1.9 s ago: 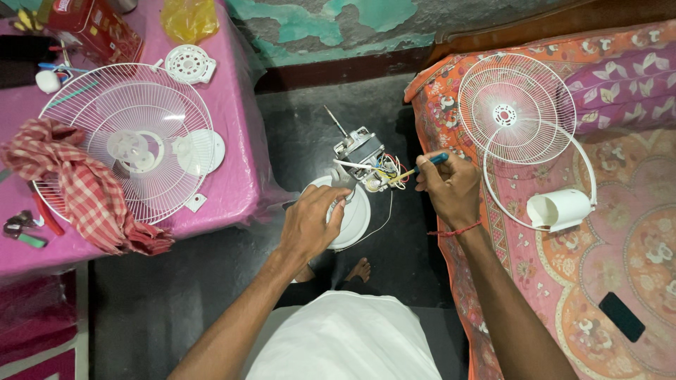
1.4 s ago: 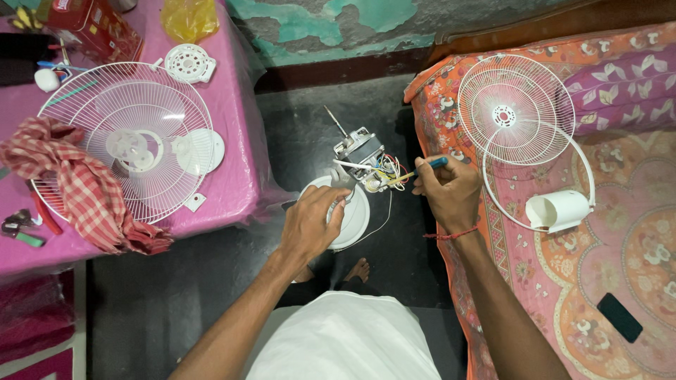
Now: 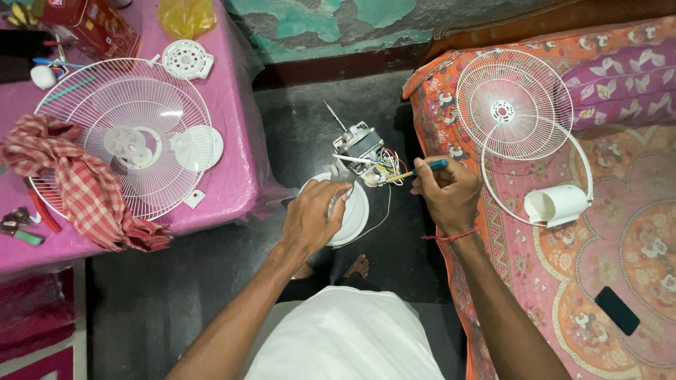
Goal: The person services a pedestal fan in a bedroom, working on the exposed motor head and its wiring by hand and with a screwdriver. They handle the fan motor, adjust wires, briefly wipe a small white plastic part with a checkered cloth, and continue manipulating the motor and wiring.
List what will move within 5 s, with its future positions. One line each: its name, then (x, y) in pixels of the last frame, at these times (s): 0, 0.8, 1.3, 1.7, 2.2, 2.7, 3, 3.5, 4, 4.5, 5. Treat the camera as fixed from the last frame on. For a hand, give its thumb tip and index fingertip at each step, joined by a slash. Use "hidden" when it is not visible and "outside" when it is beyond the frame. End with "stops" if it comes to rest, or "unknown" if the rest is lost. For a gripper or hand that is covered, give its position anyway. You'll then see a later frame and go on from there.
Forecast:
yellow screwdriver with blue handle: (419, 170) (414, 172) (415, 176) (431, 189) (443, 184) (415, 164) (407, 155) (356, 151) (279, 163) (182, 192) (161, 209)
red checkered cloth: (82, 188) (82, 188) (82, 188) (82, 188) (82, 188) (82, 188) (82, 188) (82, 188) (82, 188) (91, 184) (98, 181)
left hand: (342, 200)/(348, 187) (337, 202)/(343, 188) (333, 200)/(339, 187) (336, 199)/(340, 187) (325, 193)/(328, 180) (301, 180)/(305, 170) (290, 177)/(294, 168) (225, 228)/(229, 219) (135, 214)/(118, 214) (138, 200)/(143, 196) (138, 185)/(146, 182)
right hand: (418, 161)/(418, 165) (412, 164)/(412, 167) (414, 168)/(416, 169) (438, 178)/(438, 182) (455, 178)/(455, 178) (439, 182)/(434, 170) (429, 176)/(426, 161) (388, 164)/(374, 157) (304, 178)/(297, 166) (193, 194)/(197, 189) (176, 227)/(164, 206)

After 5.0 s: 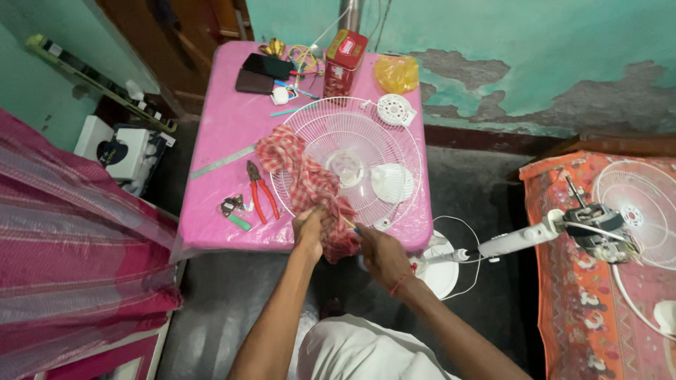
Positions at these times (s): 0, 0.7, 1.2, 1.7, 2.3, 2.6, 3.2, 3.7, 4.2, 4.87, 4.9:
yellow screwdriver with blue handle: (354, 227) (378, 220) (396, 205) (357, 219) (550, 291) (611, 318) (621, 295) (610, 248) (558, 203) (560, 226) (560, 225)
left hand: (324, 200)/(327, 199) (312, 147)/(316, 150) (340, 173)/(344, 175) (319, 176)/(322, 184) (398, 209)/(385, 192) (458, 245)/(460, 240) (526, 275)/(525, 265) (547, 270)/(543, 259) (534, 268)/(527, 258) (544, 268)/(526, 255) (544, 267)/(526, 255)
right hand: (363, 247)/(357, 225) (394, 239)/(391, 222) (410, 222)/(398, 216) (371, 236)/(370, 224) (538, 302)/(534, 296) (612, 329)/(587, 324) (623, 303)/(606, 300) (586, 249)/(579, 247) (554, 228)/(542, 217) (551, 251)/(549, 225) (552, 250)/(550, 225)

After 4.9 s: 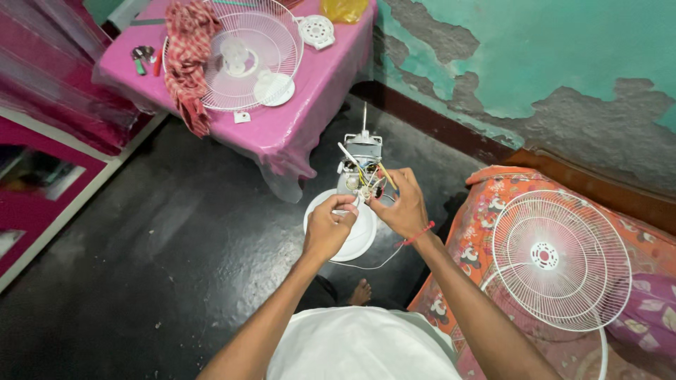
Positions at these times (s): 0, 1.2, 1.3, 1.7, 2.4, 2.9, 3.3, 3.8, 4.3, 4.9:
yellow screwdriver with blue handle: (389, 179) (401, 182) (415, 181) (415, 201) (409, 173) (402, 171) (399, 172) (391, 157) stops
left hand: (354, 213)/(352, 199) (358, 192)/(361, 200) (358, 193)/(361, 200) (354, 194)/(355, 199) (353, 190)/(354, 194) (353, 193)/(351, 198) (358, 198)/(351, 184) (369, 197)/(357, 183) (367, 200)/(356, 187) (375, 196)/(360, 192)
right hand: (369, 200)/(378, 174) (394, 195)/(399, 172) (412, 197)/(414, 177) (421, 210)/(419, 193) (394, 191)/(391, 181) (385, 185)/(384, 183) (391, 179)/(382, 189) (383, 174)/(375, 172) (376, 173)/(377, 175) (379, 171)/(393, 180)

